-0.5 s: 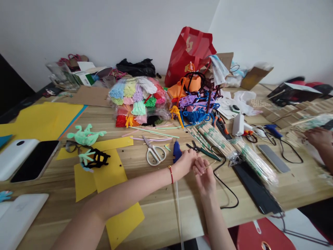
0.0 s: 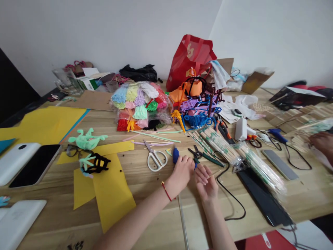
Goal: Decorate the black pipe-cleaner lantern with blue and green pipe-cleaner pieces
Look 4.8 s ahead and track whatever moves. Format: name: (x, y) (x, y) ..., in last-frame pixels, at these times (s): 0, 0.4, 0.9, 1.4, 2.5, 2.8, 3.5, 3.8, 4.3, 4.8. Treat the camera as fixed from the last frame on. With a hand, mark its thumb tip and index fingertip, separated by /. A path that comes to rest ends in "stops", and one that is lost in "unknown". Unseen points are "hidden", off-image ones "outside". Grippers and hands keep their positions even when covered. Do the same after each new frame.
blue hot glue gun: (176, 157) (176, 157) (174, 156) (182, 171) stops
green-handled wire stripper: (201, 155) (201, 155) (201, 155) (222, 163) (134, 141) (113, 140) (113, 144) (109, 146) (95, 161) (96, 160)
short wooden stick: (215, 173) (211, 173) (217, 179) (213, 184) (159, 155) (136, 151) (130, 145) (126, 147) (102, 171) (105, 167)
right hand: (212, 174)/(209, 178) (206, 175)/(204, 179) (211, 181)/(209, 184) (209, 187)/(206, 186) (162, 162)/(163, 162) (134, 157)/(137, 156) (129, 153)/(130, 149) (127, 154)/(129, 153) (110, 173)/(108, 174) (111, 172)/(108, 170)

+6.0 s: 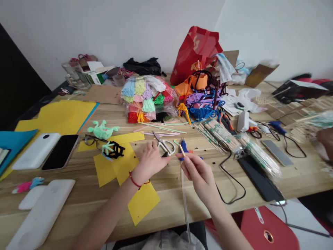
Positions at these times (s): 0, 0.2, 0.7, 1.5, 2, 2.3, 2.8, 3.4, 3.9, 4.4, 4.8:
green-handled wire stripper: (164, 156) (139, 168) (140, 168) (145, 171) stops
short wooden stick: (182, 150) (184, 149) (176, 149) (159, 145) (145, 145) (136, 153) (126, 160) (140, 157) (144, 149) (146, 154) (147, 153)
white-handled scissors: (163, 144) (163, 144) (163, 144) (163, 144) (163, 144) (163, 144) (163, 144) (159, 145) (151, 164) (139, 168) (139, 169)
left hand: (165, 149)/(160, 144) (168, 158)/(150, 144) (170, 152)/(171, 129) (157, 146)/(156, 153) (143, 148)/(149, 144) (137, 154)/(140, 152) (128, 160)/(130, 159) (140, 158)/(139, 161) (142, 150)/(144, 151) (145, 154)/(151, 156) (146, 154)/(151, 157)
right hand: (185, 158)/(176, 157) (187, 157)/(175, 160) (184, 155)/(176, 152) (165, 148)/(160, 149) (160, 151)/(151, 144) (161, 156)/(149, 149) (199, 161)/(189, 151) (159, 145)/(160, 139) (173, 187)/(171, 163) (159, 195)/(173, 161) (160, 191)/(175, 166)

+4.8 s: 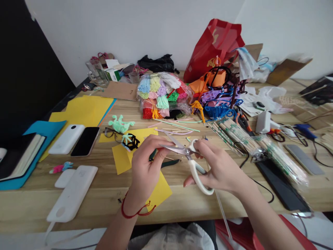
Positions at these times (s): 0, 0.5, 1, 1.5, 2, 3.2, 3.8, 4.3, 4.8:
short wooden stick: (171, 146) (170, 146) (168, 145) (161, 143) (154, 166) (142, 118) (146, 117) (153, 121) (154, 120)
lilac pipe cleaner: (174, 131) (174, 131) (174, 131) (174, 131) (174, 131) (174, 131) (182, 130) (166, 136) (166, 136)
left hand: (169, 146)/(175, 149) (169, 148)/(175, 150) (167, 146)/(171, 150) (159, 148)/(163, 143) (152, 162)/(148, 168) (141, 118)/(140, 119) (145, 117)/(142, 119) (152, 121)/(150, 122) (153, 120)/(152, 122)
right hand: (182, 182)/(195, 160) (181, 187)/(194, 160) (181, 172)/(195, 162) (187, 152)/(188, 152) (181, 148)/(184, 144) (183, 130)/(187, 129) (180, 122)/(180, 121) (179, 126)/(182, 123) (182, 123)/(185, 121)

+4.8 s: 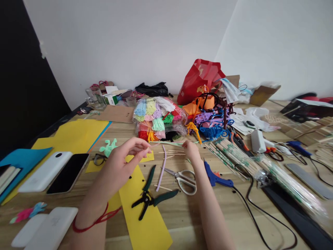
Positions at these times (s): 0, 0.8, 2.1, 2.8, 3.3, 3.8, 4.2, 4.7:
short wooden stick: (150, 148) (153, 143) (154, 155) (157, 151) (158, 148) (155, 148) stops
light green pipe cleaner: (174, 144) (147, 149) (155, 156) (160, 147) (158, 149) (158, 148) (157, 148) (155, 148)
left hand: (149, 149)/(149, 150) (154, 145)/(151, 147) (164, 156)/(152, 155) (159, 155)/(167, 147) (155, 153)/(165, 148) (153, 153)/(149, 141) (154, 152)/(148, 149) (154, 154)/(155, 150)
right hand: (180, 145)/(182, 142) (153, 163)/(161, 160) (160, 159)/(158, 154) (164, 151)/(164, 150) (160, 157)/(158, 143) (160, 154)/(157, 145) (160, 153)/(160, 151) (158, 150)/(162, 149)

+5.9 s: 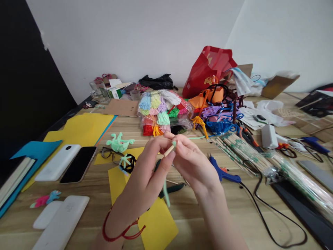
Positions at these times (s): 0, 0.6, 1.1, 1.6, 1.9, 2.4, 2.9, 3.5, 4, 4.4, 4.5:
short wooden stick: (169, 150) (163, 142) (165, 139) (159, 141) (165, 143) (166, 144) (163, 141) (169, 142) (161, 138) stops
light green pipe cleaner: (174, 144) (167, 142) (171, 141) (167, 143) (171, 146) (173, 145) (170, 141) (173, 147) (166, 142) stops
left hand: (173, 152)/(179, 153) (163, 146)/(160, 155) (169, 143)/(165, 148) (164, 140)/(161, 146) (167, 145)/(167, 145) (173, 146)/(169, 150) (170, 140)/(164, 149) (174, 146)/(168, 151) (169, 139)/(162, 146) (170, 139)/(161, 149) (170, 141)/(161, 147)
right hand: (174, 145)/(173, 144) (170, 142)/(170, 144) (171, 140)/(176, 138) (168, 146)/(166, 137) (174, 147)/(169, 154) (173, 142)/(174, 161) (171, 145)/(165, 151) (173, 144)/(183, 159) (167, 148)/(163, 150) (169, 147)/(168, 156) (169, 146)/(172, 160)

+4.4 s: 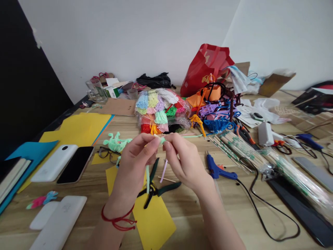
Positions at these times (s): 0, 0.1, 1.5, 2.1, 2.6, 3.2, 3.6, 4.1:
short wooden stick: (157, 137) (157, 137) (183, 138) (176, 136) (176, 137) (177, 137) (181, 139) (178, 135)
light green pipe cleaner: (162, 140) (163, 141) (188, 141) (181, 140) (181, 141) (182, 141) (186, 143) (182, 138)
left hand: (164, 138)/(156, 148) (164, 140)/(156, 145) (188, 143)/(183, 141) (179, 135)/(176, 138) (183, 141)/(180, 140) (180, 140)/(178, 143) (182, 142)/(181, 145) (178, 139)/(179, 141)
right hand: (164, 145)/(163, 155) (164, 145)/(168, 158) (191, 144)/(188, 153) (185, 141)/(178, 154) (184, 146)/(181, 154) (183, 140)/(187, 157) (187, 141)/(199, 160) (183, 145)/(177, 146)

